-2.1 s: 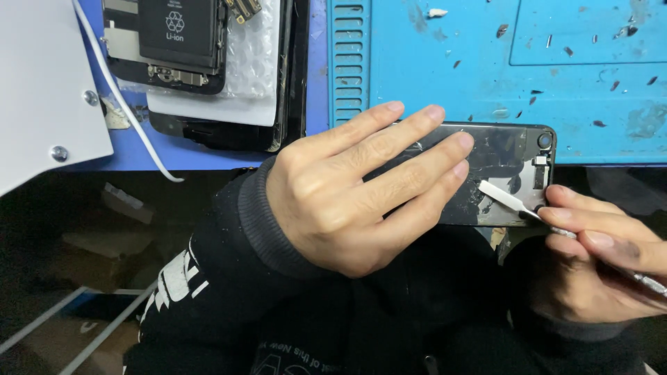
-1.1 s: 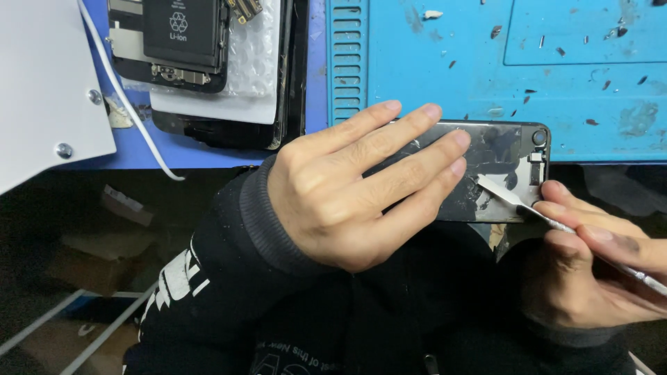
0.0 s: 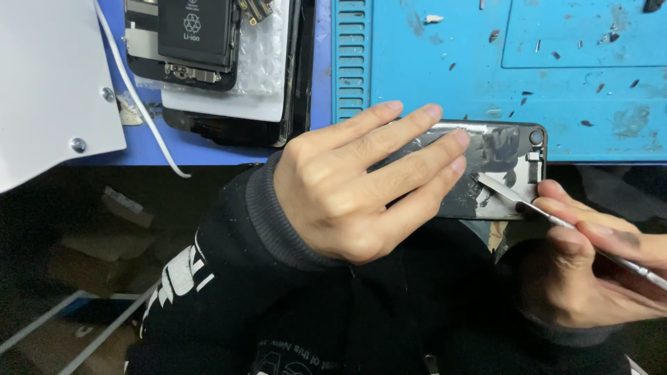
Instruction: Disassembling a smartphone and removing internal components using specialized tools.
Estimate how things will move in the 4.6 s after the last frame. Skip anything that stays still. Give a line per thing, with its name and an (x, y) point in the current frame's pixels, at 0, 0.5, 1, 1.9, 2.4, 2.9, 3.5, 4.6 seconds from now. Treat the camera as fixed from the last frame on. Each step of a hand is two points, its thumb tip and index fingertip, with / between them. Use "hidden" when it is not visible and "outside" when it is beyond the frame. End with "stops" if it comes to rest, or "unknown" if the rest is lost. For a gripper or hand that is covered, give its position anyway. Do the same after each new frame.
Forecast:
left hand: (424, 176)/(451, 155) (420, 173)/(450, 157) (422, 175)/(447, 158) (423, 175)/(448, 159) (425, 172)/(449, 158) (423, 173)/(444, 159) (422, 177)/(446, 161) (424, 179)/(441, 167)
right hand: (571, 226)/(591, 232) (580, 235)/(600, 234) (568, 228)/(588, 234) (577, 225)/(593, 225) (579, 230)/(600, 233) (569, 230)/(590, 226) (584, 220)/(603, 208) (583, 242)/(595, 235)

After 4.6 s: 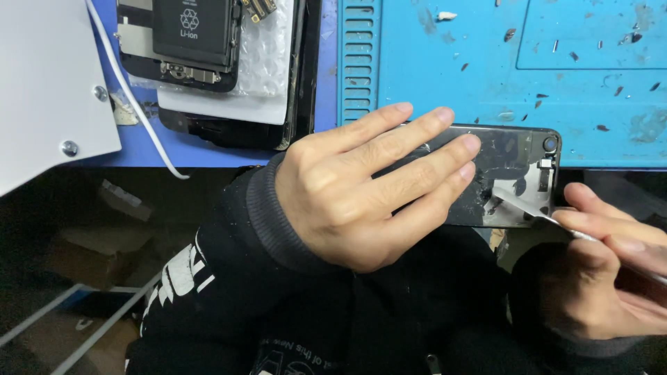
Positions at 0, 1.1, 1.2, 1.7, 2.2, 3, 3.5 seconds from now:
silver metal scraper knife: (587, 237) (581, 218) (581, 217) (593, 220) (565, 226) (637, 219) outside
left hand: (433, 181)/(452, 168) (431, 182)/(453, 170) (431, 181)/(453, 170) (430, 183)/(454, 168) (432, 186)/(452, 164) (447, 180)/(466, 164) (470, 200)/(469, 150)
right hand: (594, 246)/(606, 238) (586, 219)/(603, 216) (582, 221)/(596, 218) (597, 233)/(616, 223) (561, 232)/(560, 229) (653, 237)/(619, 221) outside/(641, 217)

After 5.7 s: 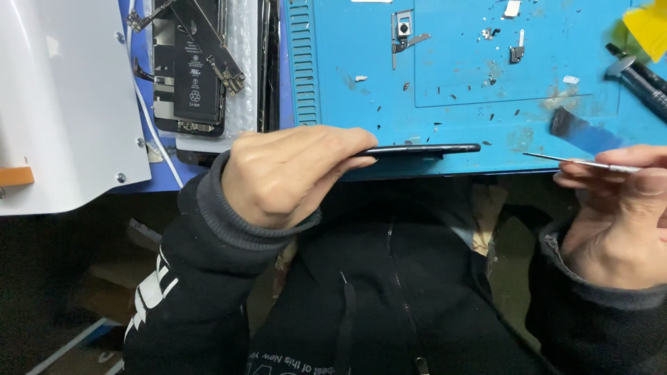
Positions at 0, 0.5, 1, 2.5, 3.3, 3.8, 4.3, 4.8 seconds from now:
black smartphone with cracked back: (386, 152) (381, 161) (367, 159) (335, 170) (332, 168) (342, 166) (322, 154) (335, 155)
silver metal scraper knife: hidden (632, 171) outside outside stops
left hand: (367, 158)/(363, 137) (362, 166)/(361, 144) (340, 158)/(349, 138) (312, 161)/(314, 147) (308, 156)/(305, 142) (318, 159)/(313, 145) (289, 147)/(281, 140) (298, 150)/(295, 141)

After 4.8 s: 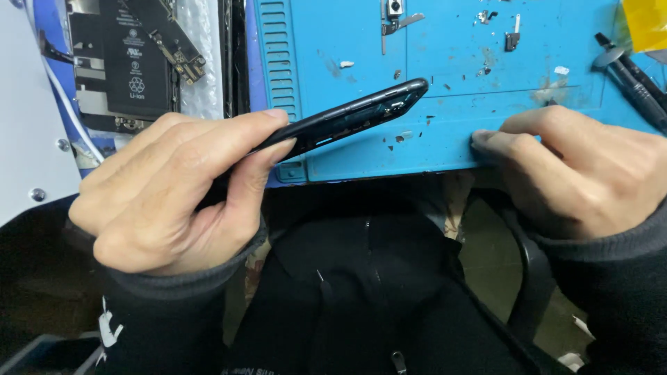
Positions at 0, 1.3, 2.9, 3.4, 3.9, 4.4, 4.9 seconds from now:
black smartphone with cracked back: (313, 132) (322, 139) (317, 138) (300, 119) (296, 122) (290, 133) (274, 137)
left hand: (267, 127)/(265, 115) (285, 130)/(281, 113) (284, 125)/(277, 119) (236, 137)/(242, 114) (243, 123)/(241, 114) (260, 134)/(235, 111) (246, 137)/(220, 116)
right hand: (499, 157)/(487, 136) (506, 152)/(514, 134) (631, 221)/(621, 227) unknown

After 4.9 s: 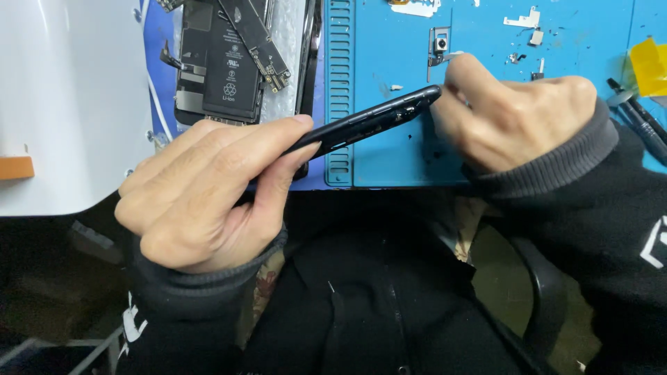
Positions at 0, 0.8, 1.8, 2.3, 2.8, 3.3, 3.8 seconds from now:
black smartphone with cracked back: (336, 135) (330, 134) (322, 124) (341, 130) (355, 128) (368, 141) (363, 137)
left hand: (307, 134)/(299, 112) (304, 129)/(292, 117) (281, 123)/(278, 108) (307, 121)/(306, 113) (321, 118)/(329, 100) (335, 143)/(338, 115) (332, 142)/(329, 112)
right hand: (446, 101)/(461, 90) (459, 115)/(431, 102) (602, 261)/(598, 257) unknown

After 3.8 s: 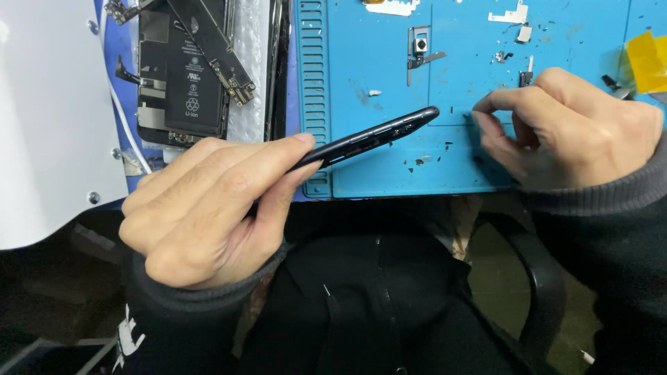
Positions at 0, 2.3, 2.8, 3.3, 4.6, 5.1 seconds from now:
black smartphone with cracked back: (342, 149) (334, 156) (333, 156) (351, 154) (353, 161) (352, 161)
left hand: (310, 155)/(302, 126) (302, 156)/(299, 134) (299, 150)/(302, 136) (319, 146)/(326, 132) (324, 165)/(317, 140) (322, 168)/(314, 143)
right hand: (482, 120)/(485, 106) (625, 255)/(617, 262) unknown

